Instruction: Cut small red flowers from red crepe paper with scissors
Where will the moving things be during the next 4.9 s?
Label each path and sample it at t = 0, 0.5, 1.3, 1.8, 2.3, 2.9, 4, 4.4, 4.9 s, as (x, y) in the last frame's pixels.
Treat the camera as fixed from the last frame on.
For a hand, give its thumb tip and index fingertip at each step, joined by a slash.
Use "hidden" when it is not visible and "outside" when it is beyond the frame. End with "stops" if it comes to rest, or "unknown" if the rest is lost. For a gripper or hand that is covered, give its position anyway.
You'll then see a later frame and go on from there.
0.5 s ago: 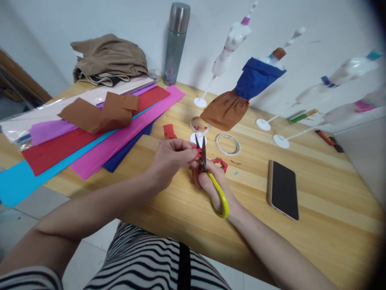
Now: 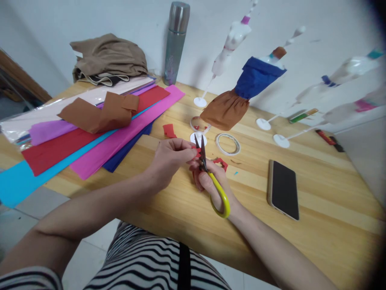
small red crepe paper piece: (198, 152) (198, 151) (195, 152) (190, 155) (187, 157) stops
left hand: (198, 154)/(191, 158) (198, 154)/(191, 159) (197, 153)/(190, 155) (193, 155)/(187, 156) (189, 158)/(186, 159) (188, 156)/(186, 158) stops
right hand: (200, 173)/(193, 173) (200, 174)/(193, 174) (200, 176)/(197, 182) (198, 177)/(196, 184) (191, 179)/(195, 185) (198, 174)/(196, 179) (190, 178)/(194, 182) (189, 181)/(195, 184) (189, 180)/(196, 186)

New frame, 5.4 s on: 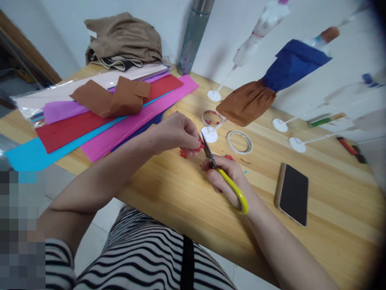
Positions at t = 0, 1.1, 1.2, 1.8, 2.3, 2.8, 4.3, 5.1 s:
scissors with yellow and red handles: (215, 168) (256, 149) (257, 149) (251, 151) (253, 149) (231, 158) (225, 166) (224, 166)
small red crepe paper piece: (200, 146) (221, 152) (222, 154) (221, 152) (222, 152) (216, 141) (207, 143) (207, 143)
left hand: (200, 146)/(200, 150) (223, 152)/(219, 154) (223, 153)/(216, 156) (225, 159)/(219, 158) (227, 160)/(216, 159) (217, 144)/(210, 148) (208, 146)/(204, 148) (208, 146)/(203, 148)
right hand: (202, 171)/(206, 178) (227, 149)/(236, 143) (229, 150)/(237, 144) (222, 152)/(233, 146) (225, 151)/(234, 144) (233, 156)/(212, 155) (218, 169)/(211, 172) (217, 168)/(212, 173)

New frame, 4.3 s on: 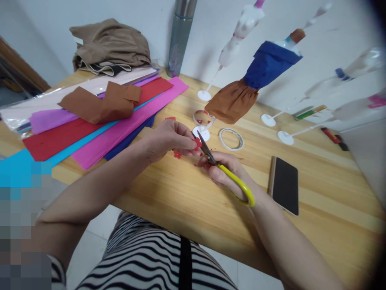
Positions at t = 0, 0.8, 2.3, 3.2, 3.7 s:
scissors with yellow and red handles: (215, 164) (214, 164) (210, 160) stops
small red crepe paper piece: (197, 143) (197, 143) (205, 142) stops
left hand: (198, 146)/(194, 148) (198, 146)/(194, 149) (207, 142)/(200, 144) stops
right hand: (208, 168)/(204, 172) (207, 167)/(204, 172) (206, 160)/(195, 161) unknown

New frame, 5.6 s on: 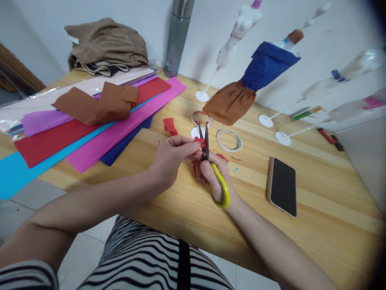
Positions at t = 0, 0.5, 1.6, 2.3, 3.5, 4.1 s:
small red crepe paper piece: (200, 143) (199, 142) (196, 140) (191, 142) (191, 147) (191, 147)
left hand: (202, 144)/(196, 147) (201, 142)/(196, 147) (199, 141)/(190, 144) (193, 143)/(188, 144) (193, 148)/(190, 151) (191, 150)/(191, 152)
right hand: (200, 160)/(195, 168) (202, 161)/(197, 168) (200, 163)/(199, 172) (193, 170)/(200, 176) stops

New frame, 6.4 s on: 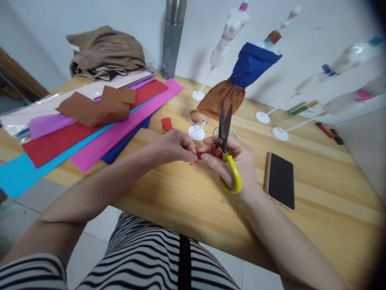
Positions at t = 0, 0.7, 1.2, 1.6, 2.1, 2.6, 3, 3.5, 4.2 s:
scissors with yellow and red handles: (223, 151) (228, 144) (229, 143) (212, 151) (204, 157) stops
small red crepe paper piece: (198, 155) (200, 152) (201, 148) (195, 141) stops
left hand: (197, 161)/(193, 160) (201, 147)/(198, 149) (208, 158)/(200, 157) (200, 145)/(195, 148) (196, 144)/(189, 147) stops
right hand: (197, 154)/(205, 144) (200, 149)/(212, 141) (204, 148)/(213, 139) (208, 152)/(197, 151) (199, 158)/(194, 164) stops

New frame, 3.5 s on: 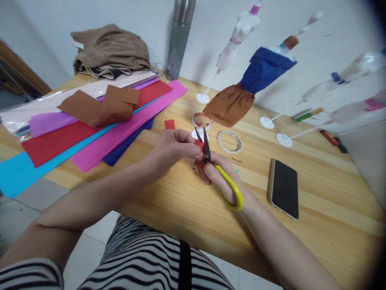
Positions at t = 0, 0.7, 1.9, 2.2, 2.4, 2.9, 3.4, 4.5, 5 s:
scissors with yellow and red handles: (210, 164) (211, 164) (213, 164) (213, 166) (212, 167) (212, 168) (212, 171) (236, 150) (224, 158)
small red crepe paper piece: (199, 146) (199, 145) (197, 146) (195, 147) (194, 146) (192, 149) (191, 150) (203, 161) (202, 162)
left hand: (204, 151)/(195, 153) (203, 150)/(195, 153) (200, 151)/(193, 152) (195, 152)/(191, 154) (194, 153)/(191, 154) (192, 154)/(192, 155) (190, 155)/(191, 157) (206, 167)/(202, 167) (204, 173)/(200, 170)
right hand: (204, 165)/(198, 170) (206, 164)/(199, 170) (206, 164)/(204, 175) (204, 169)/(202, 177) (200, 169)/(205, 178) (200, 170)/(205, 179) (195, 176)/(205, 181) (207, 156)/(216, 145) (199, 162)/(208, 149)

